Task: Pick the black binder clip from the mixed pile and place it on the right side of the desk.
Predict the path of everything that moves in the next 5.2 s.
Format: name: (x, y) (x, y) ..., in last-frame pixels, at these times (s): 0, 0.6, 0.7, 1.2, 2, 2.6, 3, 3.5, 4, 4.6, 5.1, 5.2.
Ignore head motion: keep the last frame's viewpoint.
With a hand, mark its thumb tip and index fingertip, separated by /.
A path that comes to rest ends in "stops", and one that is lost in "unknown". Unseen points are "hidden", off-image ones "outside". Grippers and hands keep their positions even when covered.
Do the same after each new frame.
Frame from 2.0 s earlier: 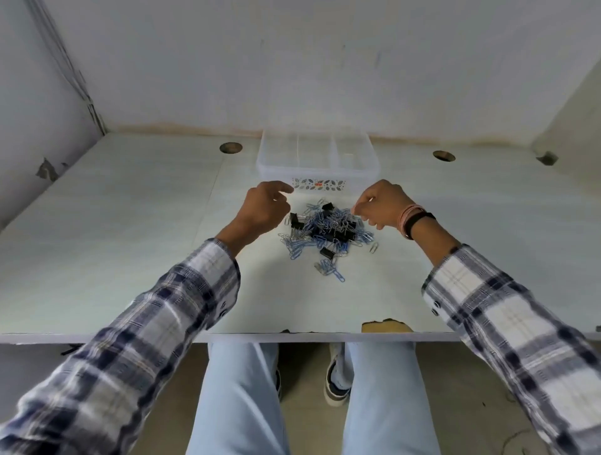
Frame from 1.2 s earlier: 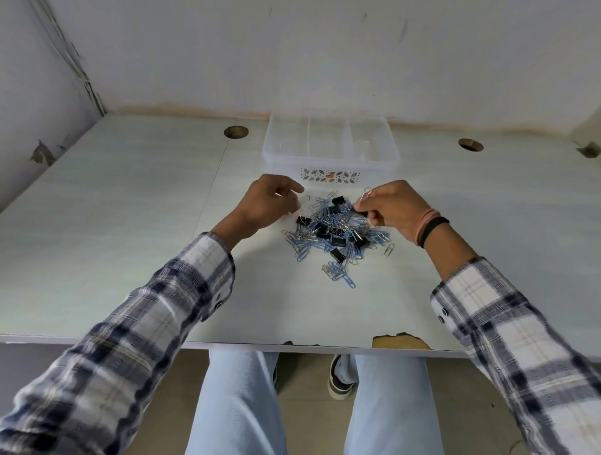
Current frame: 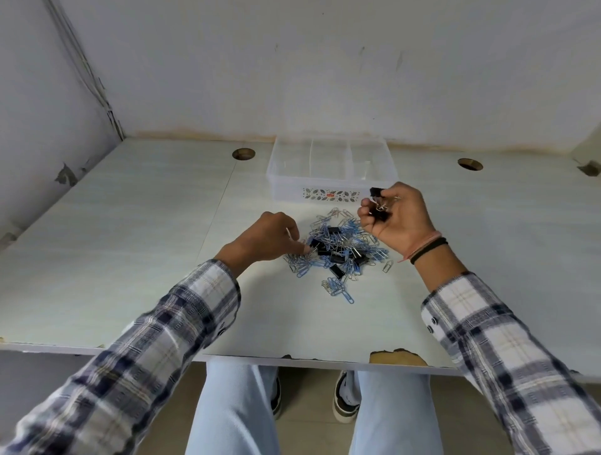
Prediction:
black binder clip: (377, 205) hidden hidden hidden hidden hidden hidden hidden hidden hidden (427, 240) (427, 240)
black binder clip: hidden (358, 255) (358, 255) (358, 255) (388, 240) (373, 227) (368, 214) (375, 217) (372, 219) (371, 222) (385, 245) (386, 249)
left hand: (310, 247)/(296, 240) (276, 213)/(265, 219) (267, 213)/(255, 218) (285, 224)/(283, 217) (314, 221)/(310, 229) (309, 219)/(314, 218) (356, 246)/(353, 249) (349, 239)/(351, 240) (362, 241)/(363, 243) (347, 243)/(347, 249) (351, 235)/(351, 240) (352, 233)/(352, 238)
right hand: (377, 198)/(375, 199) (405, 234)/(399, 235) (406, 234)/(403, 236) (369, 242)/(371, 238) (391, 235)/(374, 240) (376, 235)/(373, 236) (369, 226)/(364, 222) (374, 230)/(370, 228) (371, 228)/(366, 229) (371, 233)/(365, 234) (376, 244)/(384, 254) (379, 246)/(385, 257)

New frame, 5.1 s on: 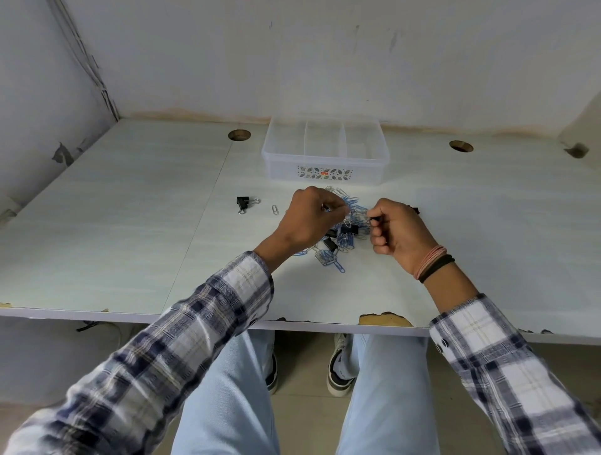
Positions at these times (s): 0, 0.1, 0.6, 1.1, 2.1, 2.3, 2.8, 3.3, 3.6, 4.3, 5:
black binder clip: (376, 219) (377, 222) (373, 224) (378, 215) (388, 207) (390, 204) (387, 203) (388, 208) (383, 211) (404, 210) (410, 210)
left hand: (343, 207)/(343, 212) (343, 205)/(344, 211) (343, 205)/(345, 212) (343, 199)/(346, 206) (346, 216)/(355, 211) (344, 217)/(353, 211) (345, 202)/(351, 188) (348, 209)/(355, 204) (344, 202)/(345, 197) (338, 203)/(336, 192) (248, 201)/(256, 197)
right hand: (367, 216)/(374, 224) (369, 217)/(374, 228) (367, 217)/(375, 229) (372, 210)/(375, 221) (382, 203)/(385, 214) (385, 200)/(387, 211) (382, 198)/(383, 210) (384, 203)/(386, 215) (376, 204)/(380, 219) (399, 205)/(401, 216) (406, 213)/(417, 214)

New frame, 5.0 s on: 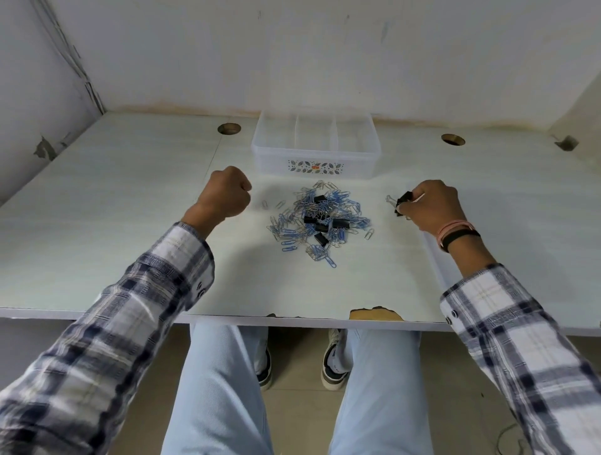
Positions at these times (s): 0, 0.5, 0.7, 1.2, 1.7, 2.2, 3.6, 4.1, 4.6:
black binder clip: (310, 220) (306, 211) (304, 208) (300, 199) (252, 208) hidden (302, 220) hidden hidden
black binder clip: (341, 223) (337, 222) (337, 223) (337, 223) (338, 222) (362, 206) hidden hidden hidden
left hand: (238, 196)/(247, 192) (317, 218)/(308, 219) (314, 217)/(303, 221) (314, 201)/(300, 195) (263, 198)/(267, 196) (307, 201)/(313, 209) (306, 211)/(319, 175) (311, 218)/(313, 185) (303, 203)/(303, 212)
right hand: (398, 207)/(409, 208) (339, 217)/(352, 224) (338, 219)/(358, 227) (349, 228)/(328, 213) (345, 229)/(332, 215) (365, 198)/(358, 202) (326, 198)/(324, 208) (325, 206)/(324, 214) (338, 215)/(344, 226)

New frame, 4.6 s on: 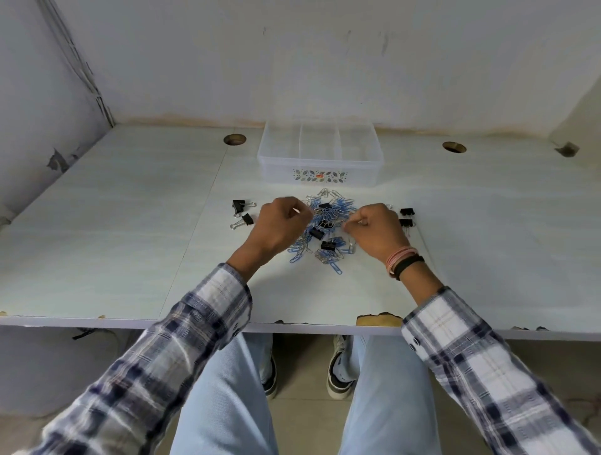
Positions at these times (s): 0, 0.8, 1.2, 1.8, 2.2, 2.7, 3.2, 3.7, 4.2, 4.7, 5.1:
black binder clip: (329, 246) (357, 228) (384, 217) (389, 224) stops
black binder clip: (316, 233) (281, 214) (249, 220) (222, 226) (222, 226) hidden hidden hidden hidden hidden hidden
black binder clip: (325, 206) (325, 206) (325, 206) (325, 200) (315, 207) (277, 188) (260, 192) hidden hidden hidden hidden
black binder clip: (326, 224) (326, 224) (326, 224) (324, 221) (335, 227) (355, 218) (376, 209) (382, 216) (390, 216) (393, 214) (395, 213)
left hand: (308, 211)/(309, 220) (283, 205)/(285, 211) (237, 205)/(236, 206) (312, 201)/(333, 193) (314, 212)/(321, 200) (278, 190)/(283, 183) (261, 199)/(263, 193) (260, 208)/(262, 199) (295, 237)/(297, 203) (307, 241)/(309, 199) (307, 230)/(310, 217)
right hand: (343, 223)/(348, 233) (349, 223)/(356, 229) (393, 209)/(397, 215) (324, 228)/(324, 220) (350, 225)/(342, 231) (331, 219)/(345, 233) (383, 202)/(372, 207) (397, 215)/(392, 203) (379, 226)/(379, 211) (337, 240)/(344, 198) (324, 230)/(324, 216)

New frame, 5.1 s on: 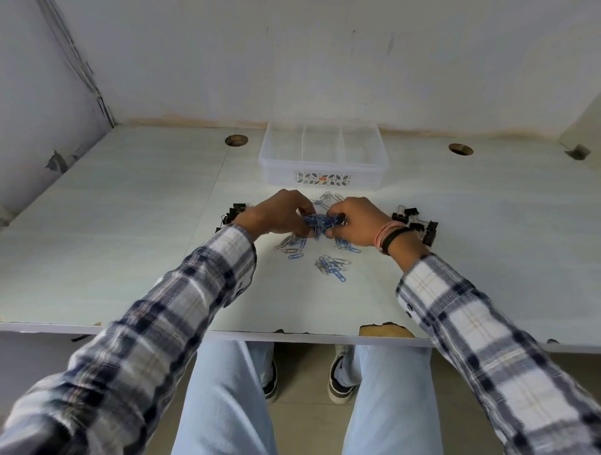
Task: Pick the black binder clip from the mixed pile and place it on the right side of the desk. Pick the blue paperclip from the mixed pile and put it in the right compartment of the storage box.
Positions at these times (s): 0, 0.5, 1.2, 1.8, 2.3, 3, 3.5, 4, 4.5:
bunch of blue and silver paperclips: (322, 221) (325, 217) (367, 132) (357, 164) stops
bunch of blue and silver paperclips: hidden hidden (322, 241) (322, 241) (322, 241) (322, 241) (322, 241) (327, 241) (324, 225)
left hand: (309, 234)/(312, 221) (309, 227)/(306, 222) (349, 144)/(346, 140) (354, 140)/(352, 140) (304, 202)/(322, 197) (277, 201)/(285, 202) (266, 232)/(287, 213) (300, 262)/(309, 212) (315, 242)/(312, 230)
right hand: (327, 234)/(327, 220) (335, 232)/(335, 217) (376, 145)/(379, 138) (383, 142)/(380, 139) (353, 209)/(346, 200) (364, 205)/(343, 207) (387, 211)/(374, 208) (344, 268)/(344, 218) (325, 234)/(326, 222)

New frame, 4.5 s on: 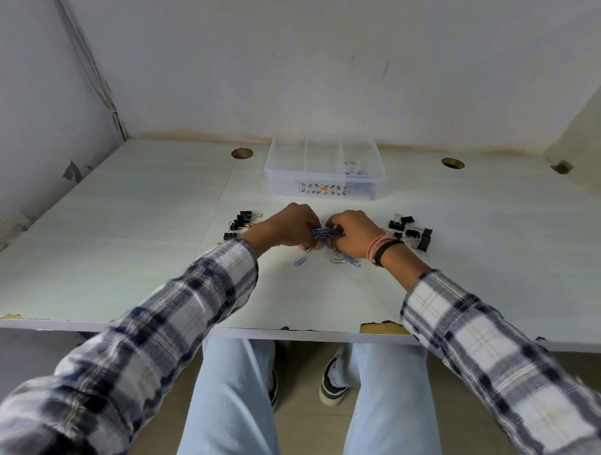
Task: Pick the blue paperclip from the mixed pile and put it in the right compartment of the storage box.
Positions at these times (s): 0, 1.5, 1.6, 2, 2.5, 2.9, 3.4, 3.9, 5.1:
bunch of blue and silver paperclips: (326, 232) (358, 169) (357, 178) stops
bunch of blue and silver paperclips: hidden (325, 246) (325, 246) (325, 246) (323, 245) (324, 240) (328, 236) (341, 222) (358, 170)
right hand: (327, 239)/(328, 228) (371, 153)/(369, 152) (375, 151)/(372, 151) (366, 210)/(364, 205) (333, 271)/(328, 222) (324, 251)/(324, 239) (327, 247)/(331, 246) (350, 221)/(349, 220) (376, 206)/(368, 200)

